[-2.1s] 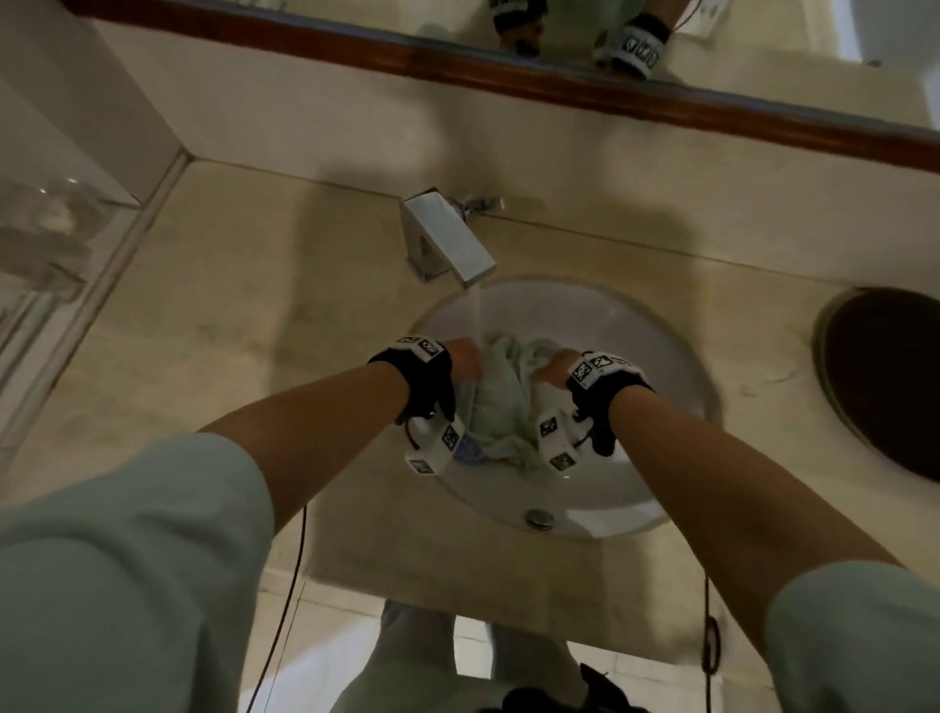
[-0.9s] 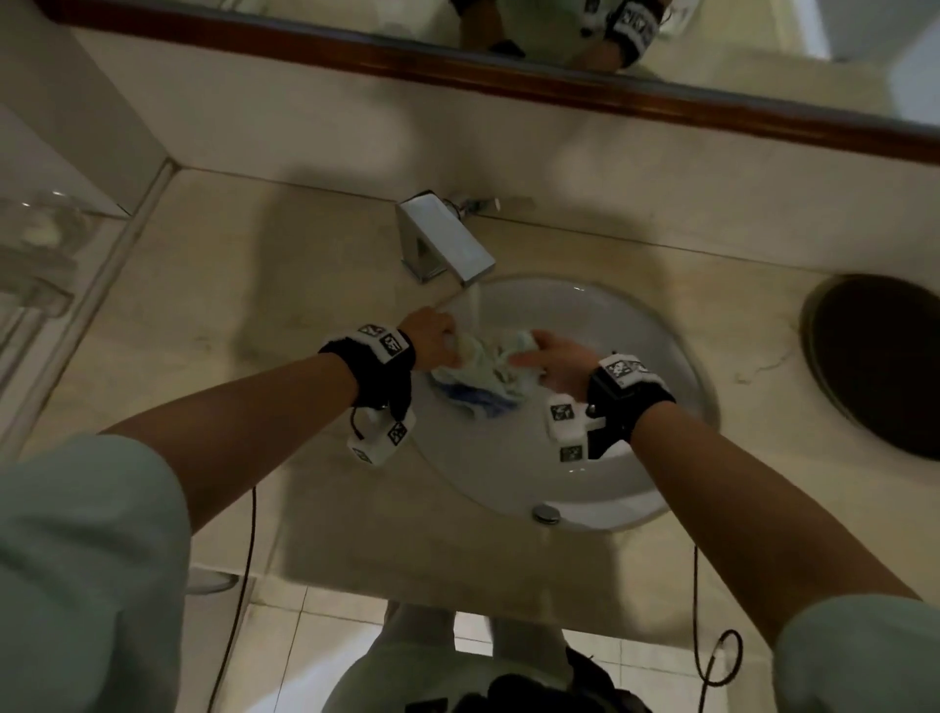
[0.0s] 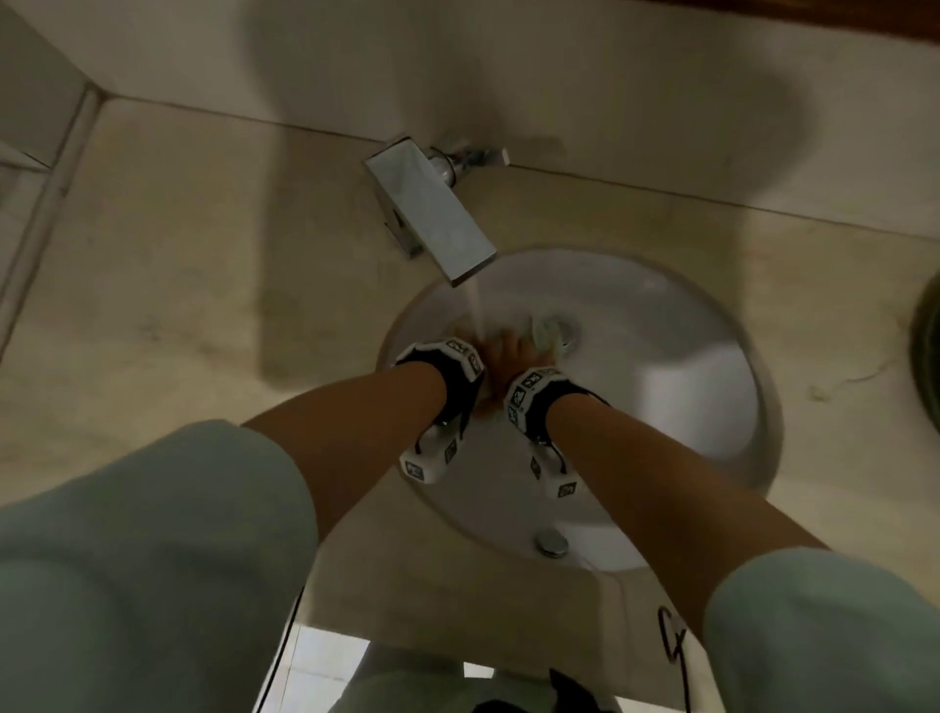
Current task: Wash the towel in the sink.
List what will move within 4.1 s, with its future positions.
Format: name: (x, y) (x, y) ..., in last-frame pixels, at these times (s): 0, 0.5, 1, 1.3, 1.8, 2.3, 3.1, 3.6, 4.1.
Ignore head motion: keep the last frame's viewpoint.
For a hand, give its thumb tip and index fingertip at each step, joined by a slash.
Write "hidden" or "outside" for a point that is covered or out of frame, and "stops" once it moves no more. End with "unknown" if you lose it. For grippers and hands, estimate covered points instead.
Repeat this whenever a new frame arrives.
pale green towel with blue patch: (514, 353) (500, 369) (501, 358) (509, 328) (486, 337) (471, 335) (505, 314) (543, 337) (489, 334)
left hand: (461, 402)/(457, 381) (465, 390)/(474, 367) (469, 313)/(480, 289) (521, 373)/(522, 297) (475, 324)/(467, 292) (456, 326)/(486, 289) (479, 318)/(479, 326) (496, 294)/(512, 341) (529, 336)/(513, 340)
right hand: (474, 408)/(477, 338) (487, 391)/(488, 335) (500, 311)/(520, 275) (534, 291)/(525, 269) (562, 340)/(567, 338) (463, 372)/(511, 279) (490, 337)/(504, 318) (528, 355)/(526, 361) (448, 386)/(505, 325)

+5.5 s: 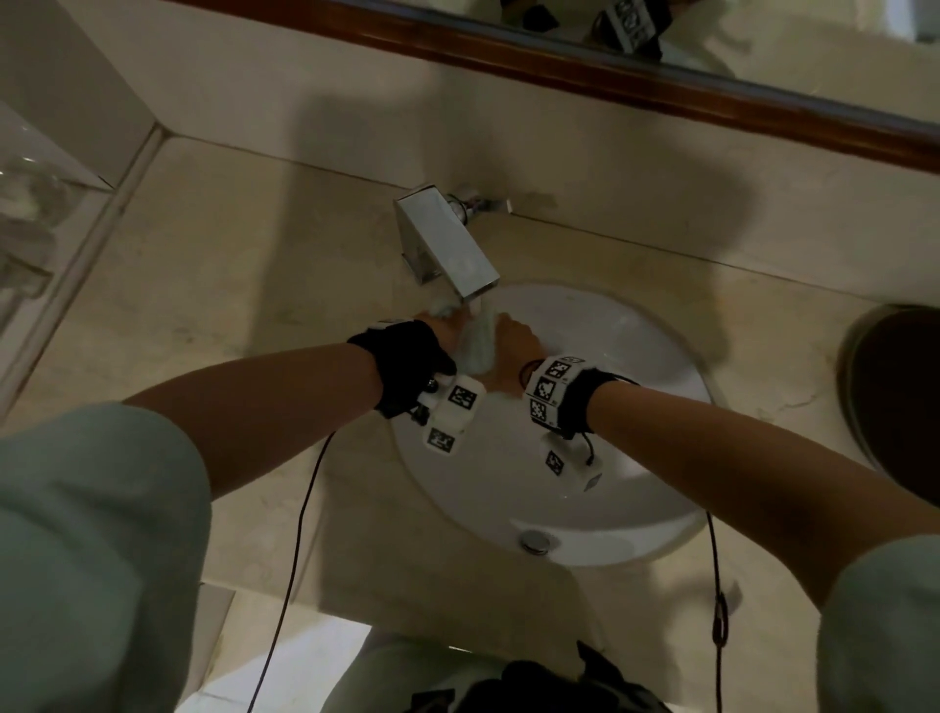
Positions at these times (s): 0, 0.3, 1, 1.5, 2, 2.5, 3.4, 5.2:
pale green towel with blue patch: (476, 343) (486, 337) (471, 347) (484, 344) (488, 346) (505, 347) (483, 348) (482, 338)
right hand: (476, 361)/(491, 338) (497, 375)/(504, 314) (501, 301)/(494, 311) (481, 317)/(495, 315) (474, 363)/(483, 371) (504, 361)/(502, 376) (493, 378)/(495, 316) (481, 304)/(478, 333)

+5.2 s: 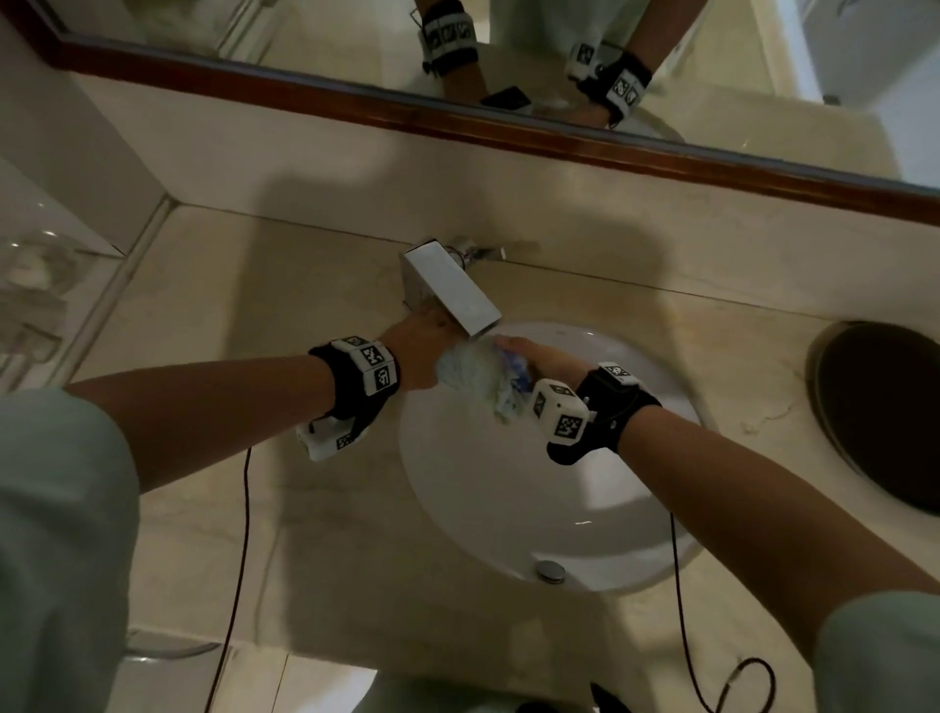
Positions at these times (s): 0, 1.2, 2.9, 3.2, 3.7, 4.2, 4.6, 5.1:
pale green towel with blue patch: (485, 373) (477, 370) (496, 392) (492, 414) (491, 408) (490, 408) (500, 413) (512, 391)
left hand: (439, 372)/(465, 323) (441, 379)/(434, 363) (476, 369)/(461, 360) (472, 404)/(463, 388) (481, 459)/(491, 395) (471, 409)/(463, 393) (490, 404)/(476, 387) (510, 358)/(503, 337)
right hand: (484, 342)/(480, 369) (478, 405)/(490, 358) (498, 340)/(496, 345) (489, 431)/(504, 381) (472, 444)/(483, 386) (479, 413)/(499, 370) (485, 386)/(487, 382) (547, 341)/(557, 346)

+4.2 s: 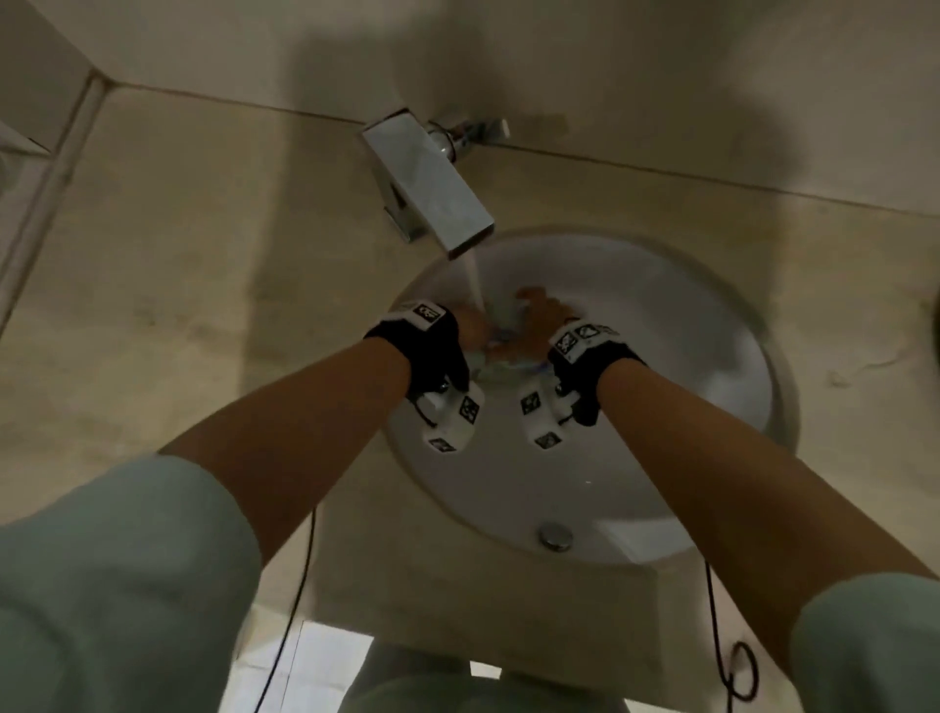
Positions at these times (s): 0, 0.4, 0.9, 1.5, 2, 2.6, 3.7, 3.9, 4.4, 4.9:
pale green towel with blue patch: (501, 341) (510, 349) (511, 326) (520, 374) (509, 348) (503, 364) (504, 348) (516, 340) (467, 305) (490, 321)
left hand: (478, 342)/(472, 322) (499, 338)/(486, 316) (507, 283)/(504, 253) (506, 389)/(489, 324) (476, 394)/(493, 349) (472, 328)/(464, 308) (489, 321)/(469, 319) (456, 359)/(449, 320) (434, 289)/(432, 253) (442, 290)/(453, 243)
right hand: (485, 348)/(515, 295) (488, 317)/(493, 311) (561, 258)/(575, 266) (476, 367)/(513, 302) (496, 371)/(514, 317) (508, 346)/(536, 325) (521, 289)/(525, 264) (538, 268)/(534, 271) (543, 251)/(556, 191) (549, 251)/(562, 235)

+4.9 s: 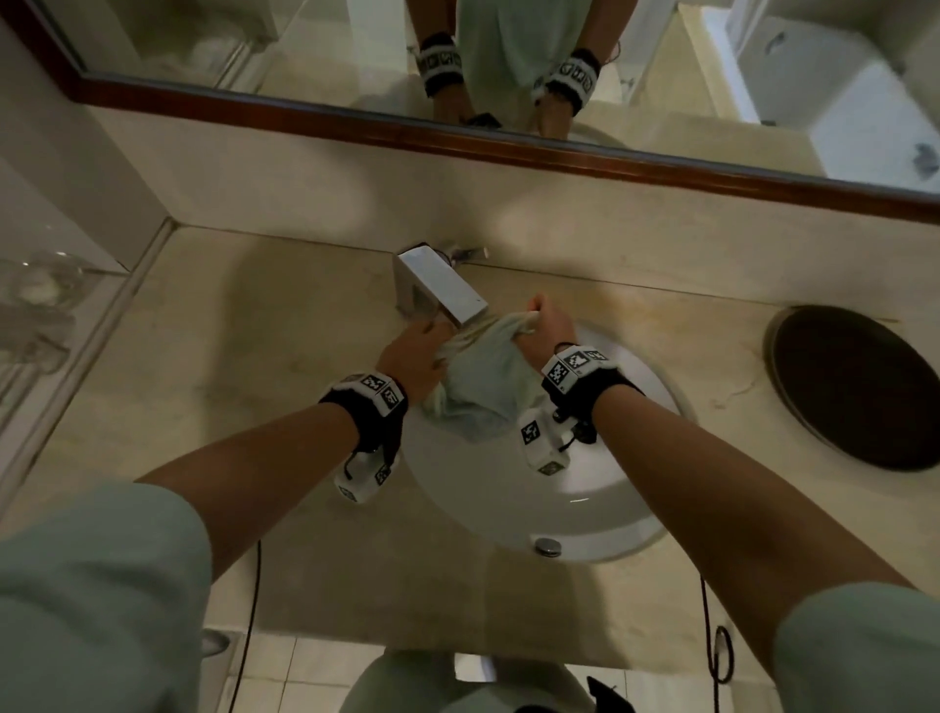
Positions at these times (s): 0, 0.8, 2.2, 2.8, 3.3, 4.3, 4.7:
pale green towel with blue patch: (483, 376) (490, 404) (495, 408) (491, 385) (466, 411) (491, 413) (487, 425)
left hand: (448, 356)/(453, 325) (478, 411)/(467, 379) (487, 402)/(475, 387) (496, 387)/(476, 357) (464, 400)/(452, 385) (475, 434)/(483, 381) (481, 429)/(482, 386)
right hand: (520, 326)/(527, 315) (487, 395)/(495, 357) (506, 392)/(523, 382) (508, 361)/(512, 346) (490, 416)/(498, 399) (460, 457)/(473, 390) (468, 452)/(472, 389)

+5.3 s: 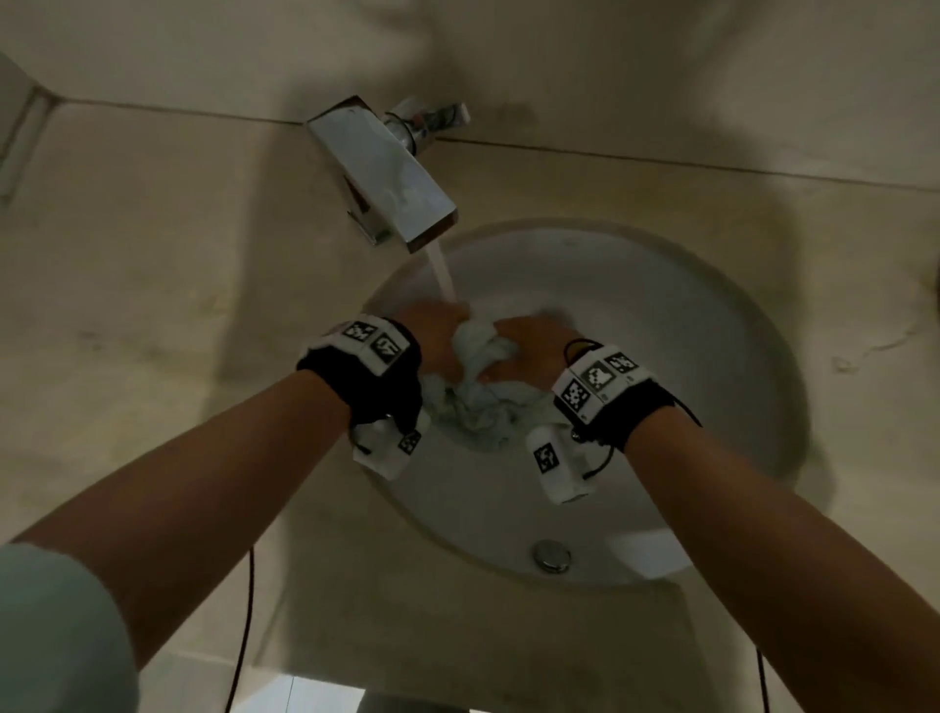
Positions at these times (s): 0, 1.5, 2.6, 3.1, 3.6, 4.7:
pale green towel with blue patch: (480, 382) (479, 347) (480, 390) (489, 370) (488, 381) (468, 317)
left hand: (460, 376)/(459, 329) (458, 298)/(445, 264) (446, 443)/(461, 353) (472, 382)/(476, 343) (459, 345)/(455, 328) (439, 297)/(437, 267)
right hand: (480, 370)/(487, 330) (483, 296)/(518, 299) (460, 433)/(474, 323) (453, 386)/(467, 314) (483, 358)/(514, 313) (515, 262)/(518, 240)

